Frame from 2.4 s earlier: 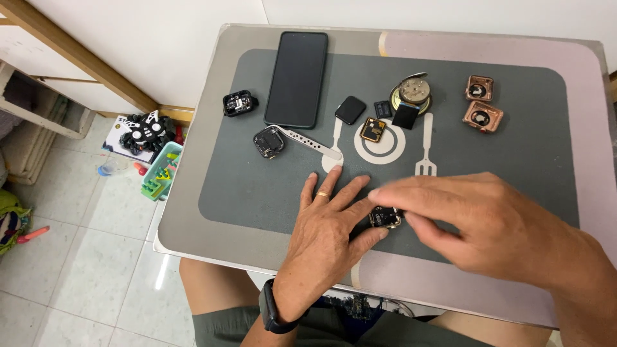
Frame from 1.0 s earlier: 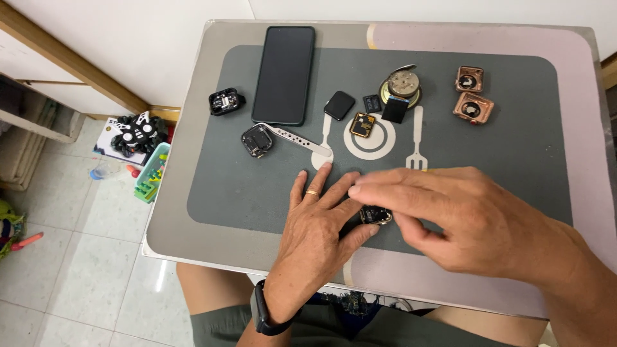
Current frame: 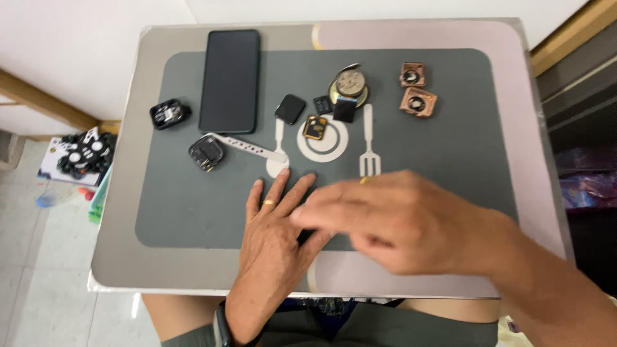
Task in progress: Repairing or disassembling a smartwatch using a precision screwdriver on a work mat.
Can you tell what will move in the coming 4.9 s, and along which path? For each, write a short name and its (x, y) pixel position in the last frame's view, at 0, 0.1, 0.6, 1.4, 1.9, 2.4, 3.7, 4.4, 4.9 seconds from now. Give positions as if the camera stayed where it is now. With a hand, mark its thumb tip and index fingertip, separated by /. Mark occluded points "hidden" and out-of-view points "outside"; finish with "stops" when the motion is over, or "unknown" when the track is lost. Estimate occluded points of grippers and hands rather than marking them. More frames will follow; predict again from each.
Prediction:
right hand: (347, 212)/(305, 215) (333, 210)/(310, 213) (336, 205)/(301, 206) (327, 206)/(296, 210) (331, 204)/(308, 203) (340, 195)/(318, 198) (328, 228)/(337, 201) (338, 205)/(310, 172) (333, 189)/(312, 189)

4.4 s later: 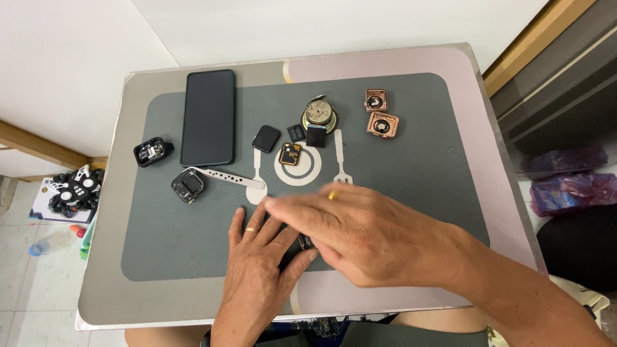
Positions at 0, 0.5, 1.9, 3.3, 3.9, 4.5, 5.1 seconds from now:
right hand: (307, 228)/(273, 201) (300, 214)/(279, 215) (303, 219)/(289, 224) (295, 221)/(283, 227) (300, 226)/(270, 231) (293, 220)/(285, 220) (302, 228)/(276, 231)

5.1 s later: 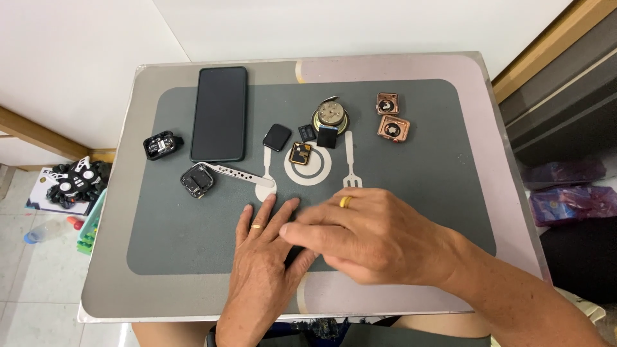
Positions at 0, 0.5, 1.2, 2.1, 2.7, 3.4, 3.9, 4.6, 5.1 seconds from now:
right hand: (317, 226)/(292, 229) (310, 220)/(300, 217) (313, 219)/(302, 209) (321, 215)/(296, 210) (318, 227)/(289, 232) (320, 225)/(292, 229) (312, 222)/(297, 227) (314, 216)/(305, 215) (322, 210)/(295, 210)

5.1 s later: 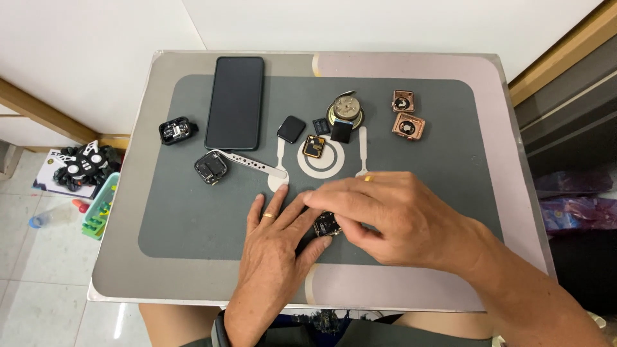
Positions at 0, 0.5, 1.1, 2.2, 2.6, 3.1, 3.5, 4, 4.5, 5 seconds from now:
right hand: (337, 202)/(311, 199) (332, 209)/(316, 204) (337, 221)/(309, 219) (334, 208)/(316, 212) (328, 212)/(317, 216) (338, 214)/(309, 213) (338, 205)/(314, 196) (344, 212)/(315, 208) (340, 210)/(318, 212) (347, 212)/(313, 208)

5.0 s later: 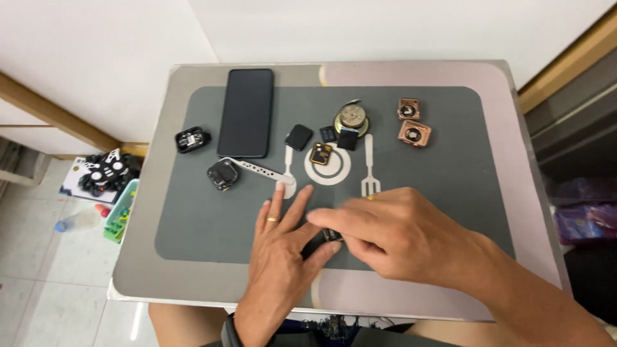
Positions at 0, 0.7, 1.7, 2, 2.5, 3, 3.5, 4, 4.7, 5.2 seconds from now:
right hand: (350, 219)/(317, 214) (346, 220)/(320, 217) (348, 221)/(314, 219) (349, 220)/(314, 221) (339, 219)/(319, 225) (339, 218)/(320, 220) (336, 227)/(311, 231) (332, 218)/(320, 220) (337, 215)/(321, 221) (335, 230)/(310, 225)

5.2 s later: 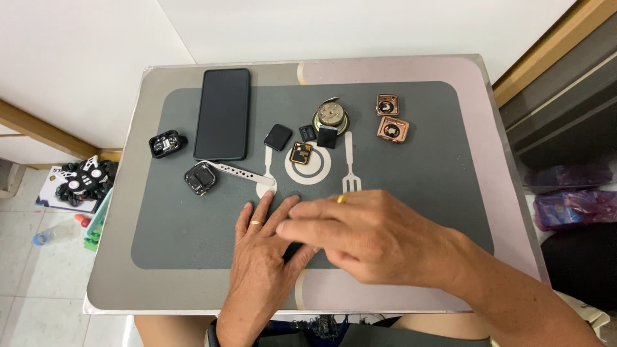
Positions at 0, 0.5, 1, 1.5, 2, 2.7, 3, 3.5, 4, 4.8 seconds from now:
right hand: (314, 230)/(286, 227) (318, 214)/(301, 214) (325, 218)/(286, 219) (316, 217)/(298, 224) (325, 218)/(293, 215) (322, 205)/(301, 203) (319, 209)/(302, 204) (333, 216)/(293, 217) (324, 216)/(294, 211) (312, 211)/(302, 201)

